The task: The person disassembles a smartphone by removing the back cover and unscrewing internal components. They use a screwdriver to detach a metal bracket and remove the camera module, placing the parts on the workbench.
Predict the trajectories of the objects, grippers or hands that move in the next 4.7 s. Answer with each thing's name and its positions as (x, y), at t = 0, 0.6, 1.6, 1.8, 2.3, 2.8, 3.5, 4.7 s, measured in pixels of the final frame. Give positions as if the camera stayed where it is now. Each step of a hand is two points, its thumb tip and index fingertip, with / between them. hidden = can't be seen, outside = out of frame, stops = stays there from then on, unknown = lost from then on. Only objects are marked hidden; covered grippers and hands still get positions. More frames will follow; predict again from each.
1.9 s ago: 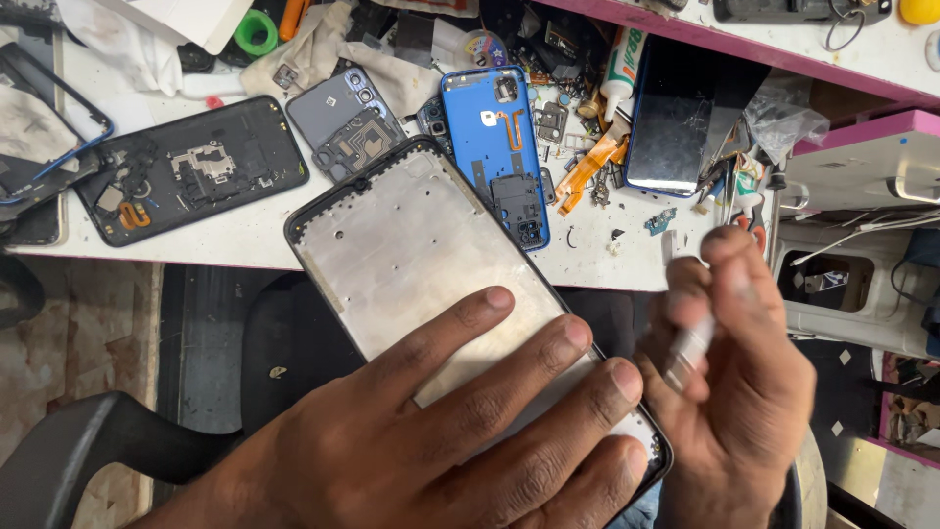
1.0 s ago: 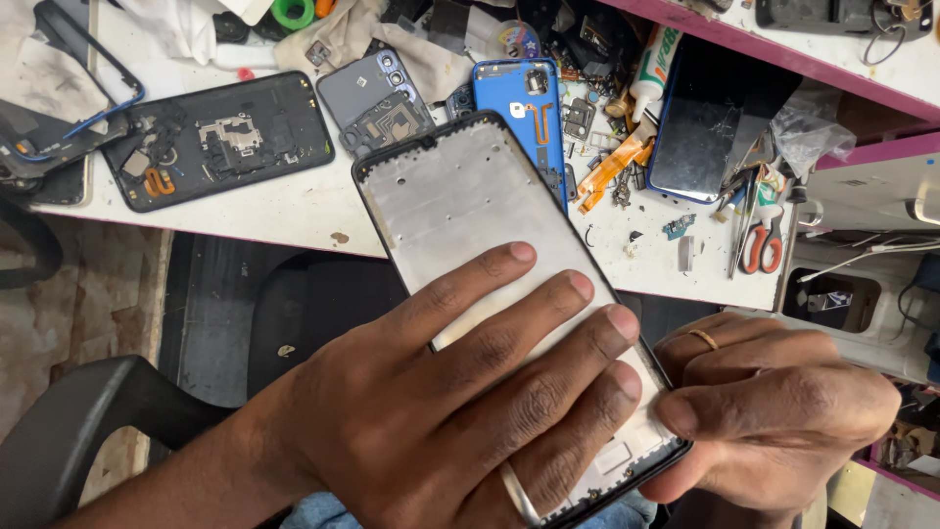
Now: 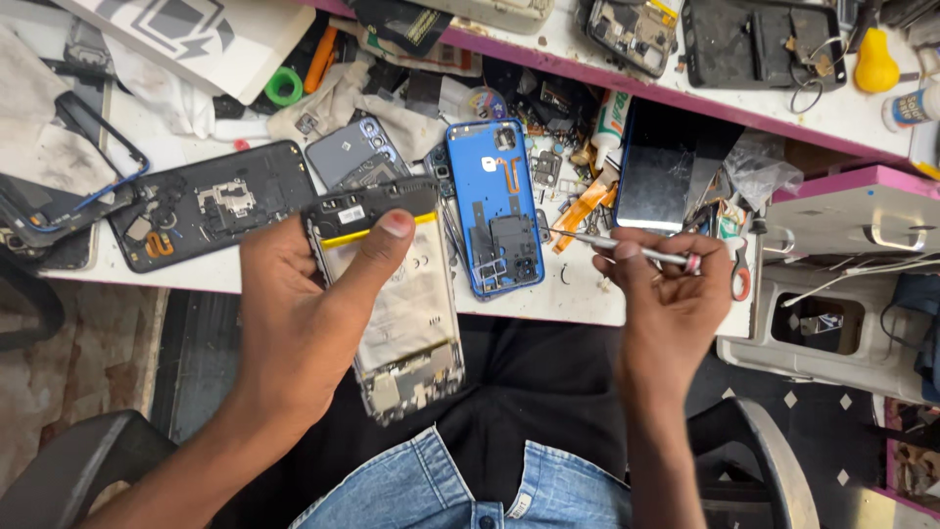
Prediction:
opened smartphone with exposed battery: (389, 301) (396, 341) (403, 352) (406, 355) (409, 356) (409, 357) (409, 359) (414, 339)
silver screwdriver with red cap: (629, 248) (551, 214) (602, 258) (589, 257) (582, 255) (579, 257) (579, 258) (603, 315)
left hand: (403, 221)/(415, 237) (425, 249)/(431, 262) (428, 254)/(440, 269) (434, 257)/(448, 268) (439, 260)/(447, 277) (441, 258)/(448, 275) (439, 260)/(450, 276) (468, 275)/(458, 279)
right hand: (630, 245)/(664, 241) (552, 214)/(578, 213) (615, 255)/(656, 248) (602, 254)/(640, 246) (594, 253)/(634, 245) (590, 256)/(632, 249) (585, 257)/(628, 246) (598, 302)/(661, 310)

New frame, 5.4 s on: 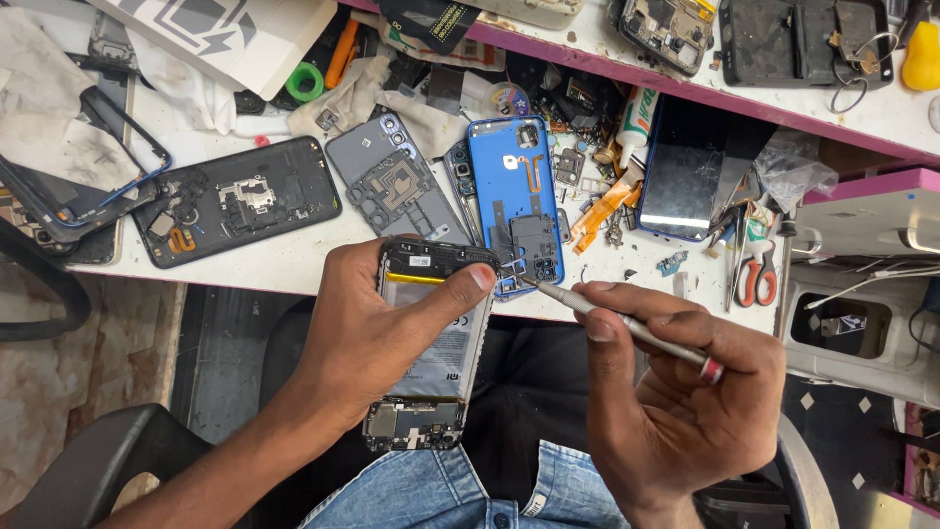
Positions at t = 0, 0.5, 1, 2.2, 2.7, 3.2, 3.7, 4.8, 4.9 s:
opened smartphone with exposed battery: (432, 347) (431, 363) (426, 364) (429, 370) (448, 350) (448, 342) (444, 359) (411, 353) (412, 353)
silver screwdriver with red cap: (617, 323) (583, 307) (578, 303) (595, 337) (655, 325) (622, 327) (611, 323) (589, 239) (586, 240)
left hand: (486, 279)/(482, 281) (482, 276)/(479, 284) (471, 271)/(466, 280) (479, 287)/(477, 286) (592, 468)/(567, 425) (585, 484)/(565, 446) (566, 443)/(567, 420) (440, 262)/(445, 252) (441, 260)/(446, 253)
right hand: (609, 311)/(677, 315) (560, 324)/(620, 311) (541, 284)/(569, 259) (566, 317)/(633, 336) (684, 320)/(709, 301) (643, 314)/(657, 301) (639, 308)/(650, 299) (562, 231)/(583, 221) (559, 232)/(581, 222)

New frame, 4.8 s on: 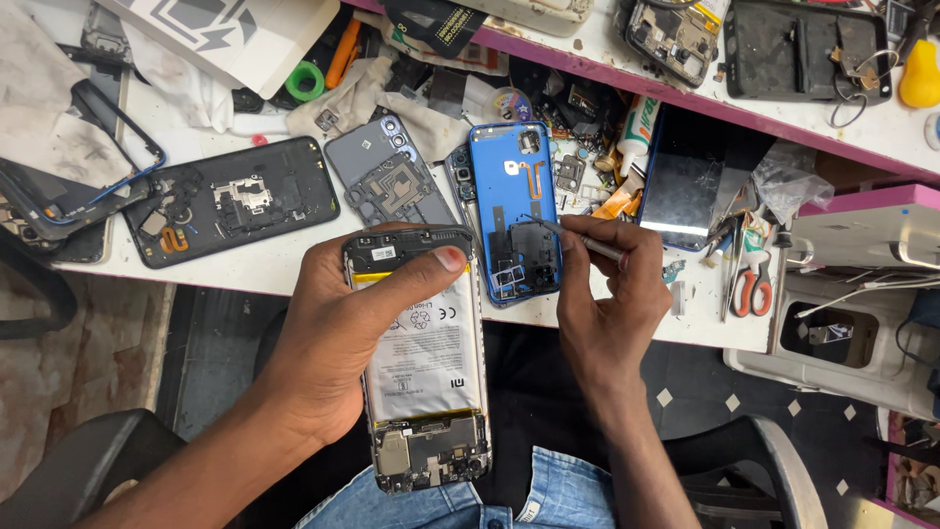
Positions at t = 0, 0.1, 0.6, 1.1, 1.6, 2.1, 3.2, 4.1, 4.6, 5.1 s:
opened smartphone with exposed battery: (420, 357) (421, 357) (421, 362) (441, 382) (442, 398) (443, 395) (438, 383) (429, 391) (431, 394) (426, 420)
silver screwdriver with red cap: (595, 245) (592, 247) (608, 249) (616, 310) (572, 311) (570, 308) (574, 313) (541, 325) (531, 323) (533, 353)
left hand: (450, 266)/(455, 255) (451, 264)/(456, 257) (454, 270)/(459, 263) (493, 309)/(497, 300) (502, 325)/(508, 312) (500, 324)/(506, 307) (494, 316)/(500, 297) (468, 305)/(468, 294) (464, 309)/(458, 302) (478, 327)/(468, 332)
right hand: (568, 237)/(590, 227) (565, 238)/(587, 228) (594, 240)/(627, 229) (616, 309)/(663, 295) (577, 307)/(620, 279) (576, 303)/(614, 271) (575, 298)/(623, 290) (505, 300)/(576, 254) (508, 339)/(575, 261) (494, 340)/(547, 320)

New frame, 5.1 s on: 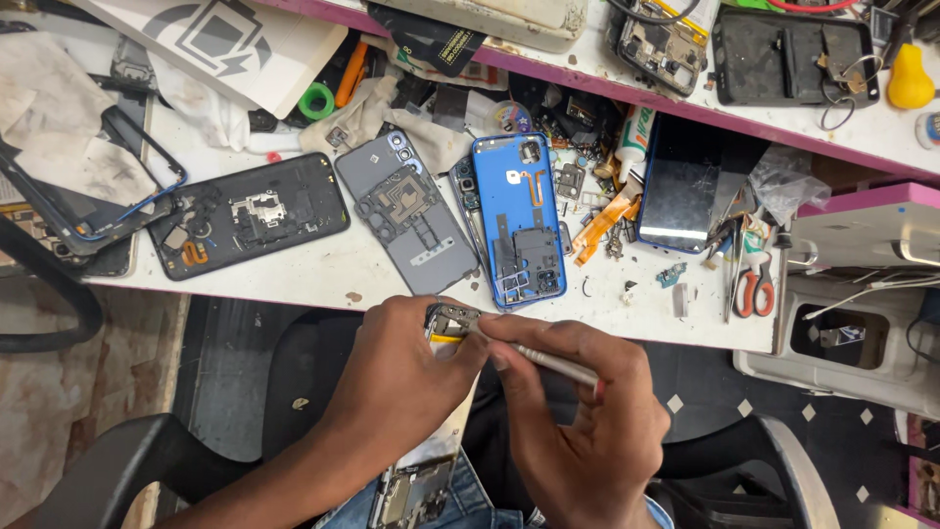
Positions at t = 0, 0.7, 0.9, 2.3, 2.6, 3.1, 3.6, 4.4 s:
opened smartphone with exposed battery: (438, 426) (438, 416) (438, 417) (454, 412) (455, 412) (475, 412) (485, 405) (466, 394)
silver screwdriver with red cap: (540, 357) (595, 242) (595, 241) (569, 303) (567, 302) (599, 303) (626, 330) (589, 336)
left hand: (487, 335)/(477, 341) (491, 338)/(479, 332) (490, 338)/(480, 332) (509, 330)/(508, 322) (511, 327)/(510, 317) (485, 306)/(488, 340) (504, 332)/(513, 346) (479, 320)/(487, 331)
right hand: (502, 345)/(553, 326) (564, 233)/(593, 217) (564, 234)/(593, 215) (576, 299)/(606, 259) (574, 298)/(604, 258) (612, 296)/(645, 258) (605, 320)/(670, 296) (544, 311)/(589, 286)

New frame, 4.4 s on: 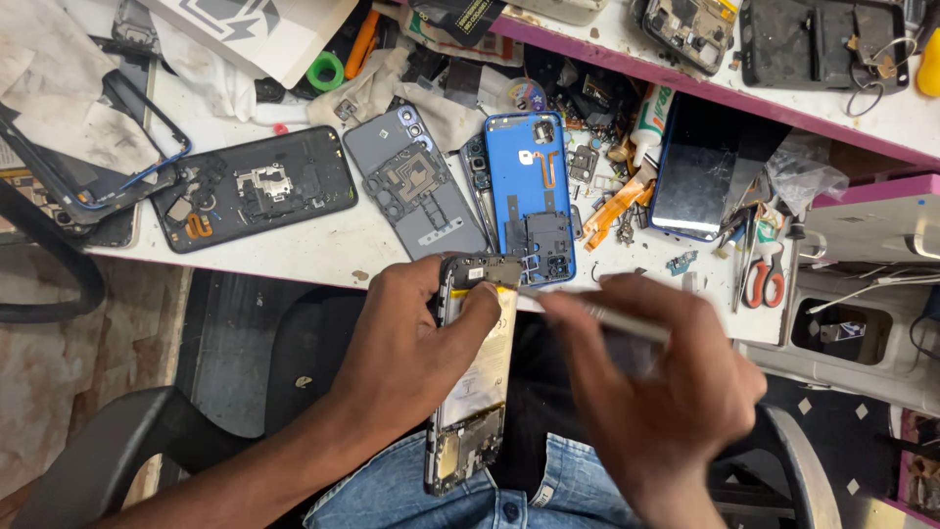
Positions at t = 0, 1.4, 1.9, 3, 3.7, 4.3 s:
opened smartphone with exposed battery: (474, 372) (501, 277) (563, 426) (447, 287) (369, 243) (431, 310)
silver screwdriver with red cap: (605, 314) (627, 334) (638, 305) hidden hidden hidden
SIM card tray: (529, 263) (529, 263) (529, 263) (518, 268) (476, 243) hidden
left hand: (489, 297)/(497, 309) (425, 206)/(443, 199) (583, 424)/(568, 426) (458, 239)/(470, 246) (363, 192)/(374, 178) (454, 258)/(468, 258)
right hand: (558, 289)/(608, 262) (586, 335)/(589, 319) (596, 303)/(596, 296) (543, 274)/(541, 256) (495, 248)/(500, 240) (557, 242)/(560, 215)

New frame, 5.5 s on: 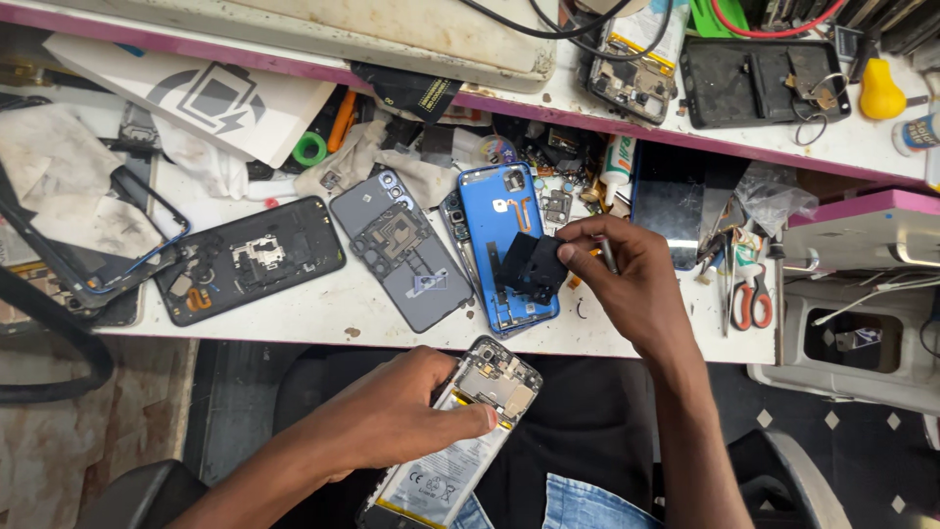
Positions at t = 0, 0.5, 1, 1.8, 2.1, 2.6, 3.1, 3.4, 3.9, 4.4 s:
opened smartphone with exposed battery: (451, 441) (458, 409) (458, 392) (458, 394) (459, 393) (458, 386) (440, 368) (447, 373) (443, 363) (440, 348)
silver screwdriver with red cap: (607, 254) (646, 282) (676, 312) hidden hidden hidden (701, 407) (653, 433) (620, 445) (613, 439)
black motherboard cover bracket: (533, 266) (569, 285) (612, 306) stops
blue smartphone with white sticker: (668, 203) (668, 203) (668, 203) (682, 209) (699, 201) (736, 246) (702, 310) (606, 314) (545, 299) (601, 325)
left hand: (490, 420)/(480, 423) (496, 367)/(487, 386) (486, 344)/(483, 364) (487, 348)/(483, 367) (487, 347)/(483, 366) (485, 340)/(483, 356) (459, 315)/(466, 322) (458, 316)/(477, 308) (452, 312)/(475, 308) (345, 283)/(443, 272)
right hand: (562, 254)/(560, 241) (598, 266)/(602, 262) (641, 297)/(641, 292) (691, 270)/(712, 231) (725, 247)/(735, 217) (806, 307)/(822, 290) (834, 334)/(791, 333) (699, 323)/(684, 341) (638, 337)/(626, 356) (683, 369)/(667, 346)

